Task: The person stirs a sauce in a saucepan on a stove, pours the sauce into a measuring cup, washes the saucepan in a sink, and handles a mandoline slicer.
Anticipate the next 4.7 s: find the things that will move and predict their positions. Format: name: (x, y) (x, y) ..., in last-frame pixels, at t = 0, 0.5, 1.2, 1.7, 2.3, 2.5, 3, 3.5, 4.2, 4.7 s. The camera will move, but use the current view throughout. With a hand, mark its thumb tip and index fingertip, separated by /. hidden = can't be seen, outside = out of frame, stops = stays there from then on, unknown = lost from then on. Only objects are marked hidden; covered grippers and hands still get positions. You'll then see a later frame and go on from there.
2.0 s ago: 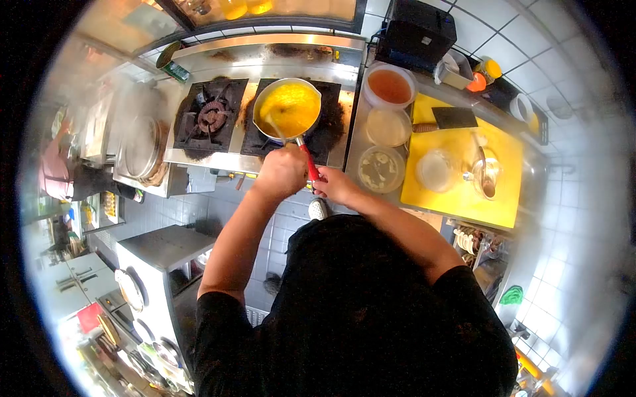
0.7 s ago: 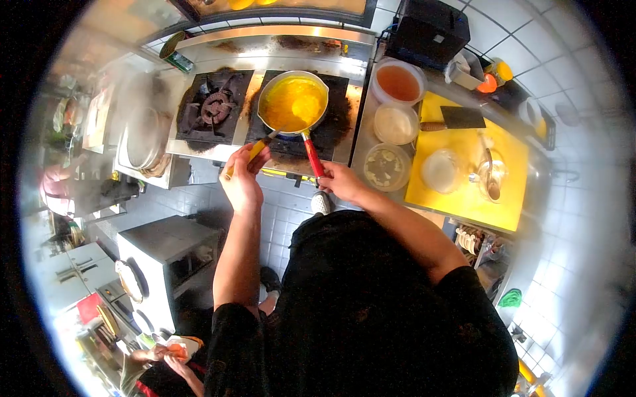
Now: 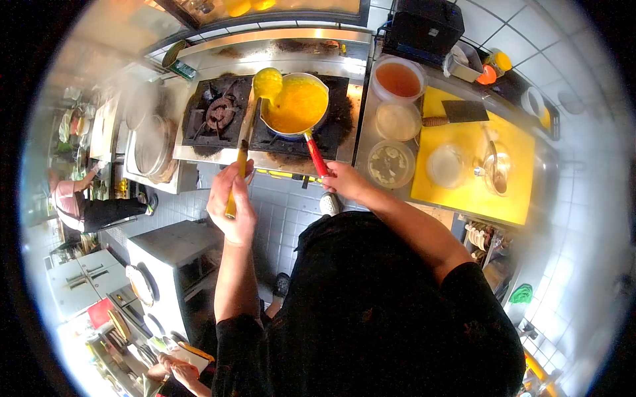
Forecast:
metal ladle with yellow handle: (250, 129) (280, 134) (276, 131) (253, 120) (289, 144) (294, 149) (293, 147) (294, 155) (294, 155) (211, 177)
left hand: (239, 176)/(239, 163) (283, 170)/(284, 155) (244, 150)/(253, 143) (250, 162)/(250, 149) (293, 196)/(297, 185) (298, 203)/(302, 193) (301, 206)/(304, 196) (296, 209)/(299, 197) (299, 204)/(301, 195) (187, 240)/(195, 221)
right hand: (324, 181)/(319, 170) (322, 179)/(318, 170) (323, 180)/(317, 169) (323, 180)/(319, 172) (321, 179)/(317, 169) (322, 178)/(317, 170) (322, 179)/(317, 169) (322, 178)/(320, 171) (335, 210)/(338, 200) (307, 198)/(311, 195)

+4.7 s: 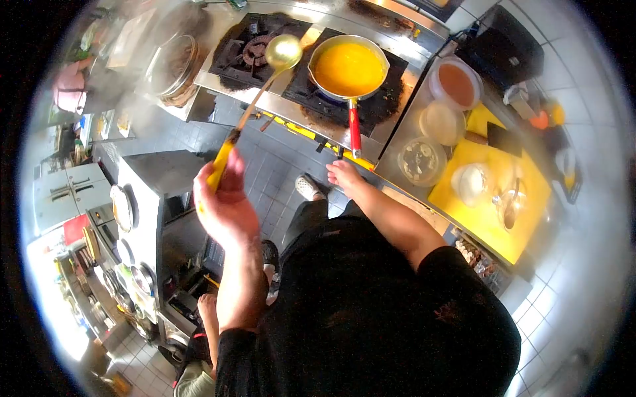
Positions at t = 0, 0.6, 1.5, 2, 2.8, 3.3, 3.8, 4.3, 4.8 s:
metal ladle with yellow handle: (246, 115) (122, 195) (89, 206) (80, 187) (77, 174) (76, 195) (74, 199) (72, 197) (64, 196)
left hand: (196, 182)/(211, 162) (125, 227)/(126, 224) (87, 226)/(89, 223) (80, 200)/(81, 199) (76, 180)/(77, 179) (75, 202)/(77, 201) (72, 206)/(74, 205) (69, 198)/(70, 198) (58, 198)/(60, 199)
right hand: (327, 165)/(330, 163) (244, 177)/(246, 177) (149, 151)/(152, 147) (124, 135)/(127, 133) (100, 127)/(102, 124) (84, 162)/(86, 162) (79, 173)/(81, 174) (77, 185)/(80, 188) (76, 173)/(79, 179)

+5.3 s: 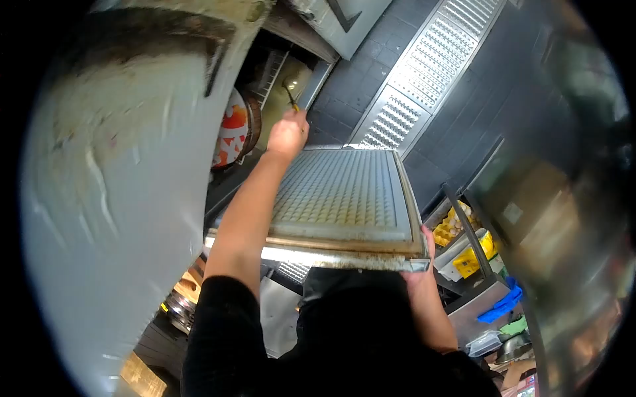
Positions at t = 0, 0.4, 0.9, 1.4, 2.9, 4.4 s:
metal ladle with yellow handle: (291, 99) (300, 79) (301, 85) (303, 100) outside outside
left hand: (305, 122)/(302, 118) (311, 97)/(309, 94) (307, 101)/(307, 98) (285, 117)/(290, 109) outside outside
right hand: (424, 226)/(401, 218) (424, 229)/(404, 223) (427, 228)/(408, 221) (423, 221)/(402, 214) (304, 347)/(304, 342) (349, 393)/(347, 393)

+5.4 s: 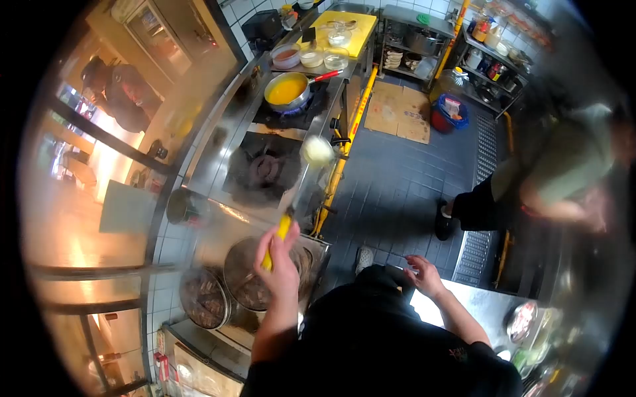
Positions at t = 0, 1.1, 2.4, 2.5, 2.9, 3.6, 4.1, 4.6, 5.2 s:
metal ladle with yellow handle: (294, 201) (294, 82) (303, 65) (304, 58) (308, 57) (300, 58) (300, 53) (299, 57) (304, 53)
left hand: (277, 237)/(279, 227) (312, 97)/(308, 89) (326, 70)/(321, 65) (327, 63)/(320, 58) (325, 60)/(323, 58) (319, 61)/(316, 61) (316, 57)/(314, 55) stops
right hand: (407, 270)/(408, 258) (388, 81)/(385, 76) (361, 96)/(357, 98) (360, 98)/(356, 99) (355, 93)/(352, 95) (356, 95)/(353, 95) (352, 102)/(352, 102) stops

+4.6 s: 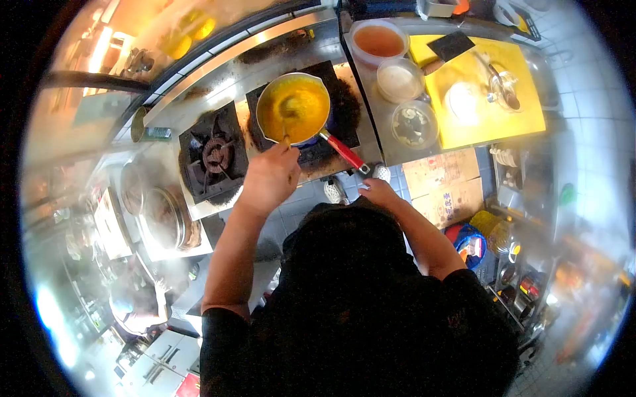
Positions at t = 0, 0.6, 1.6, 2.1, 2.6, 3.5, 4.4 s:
metal ladle with yellow handle: (286, 134) (300, 139) (308, 129) (300, 137) (279, 147) (338, 123) (402, 134)
left hand: (295, 164)/(295, 159) (300, 162)/(301, 157) (297, 171)/(300, 162) (298, 180)/(302, 170) (300, 175)/(295, 174) (342, 143)/(339, 136) (395, 193)/(393, 183)
right hand: (357, 191)/(362, 184) (353, 193)/(360, 190) (330, 177)/(324, 177) (334, 173)/(330, 177) (427, 198)/(424, 195) (477, 159)/(476, 161) (478, 158)/(477, 160)

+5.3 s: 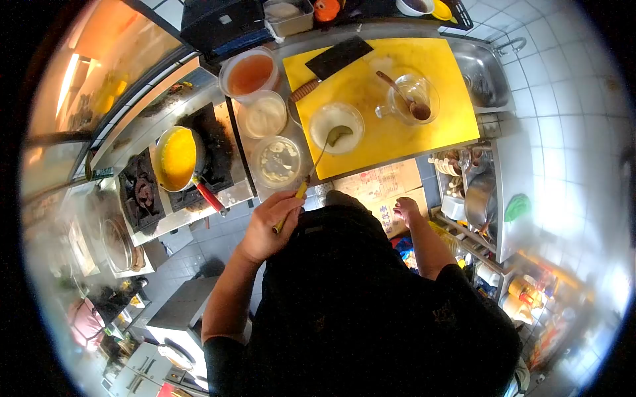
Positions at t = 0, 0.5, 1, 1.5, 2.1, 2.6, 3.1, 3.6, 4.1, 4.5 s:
metal ladle with yellow handle: (312, 174) (307, 166) (247, 168) (169, 190) stops
clear seasoning jar: outside outside outside outside outside outside (200, 162) (169, 194) (150, 199) (149, 197)
yellow jar lid: outside outside outside outside outside outside (189, 147) (194, 140) (223, 135) (227, 137)
left hand: (299, 211)/(301, 201) (297, 213)/(301, 202) (205, 211)/(213, 203) (175, 217)/(173, 210) (190, 209)/(185, 201) (211, 199)/(180, 184) (214, 169)/(183, 156) (178, 204)/(154, 195) (155, 209)/(139, 198) (154, 208)/(140, 197)
right hand: (395, 201)/(394, 200) (391, 193)/(392, 195) (391, 201)/(391, 200) (367, 157)/(372, 161) outside outside (183, 160)/(192, 136) (194, 122)/(179, 140) (218, 141)/(211, 128) (226, 123)/(213, 129)

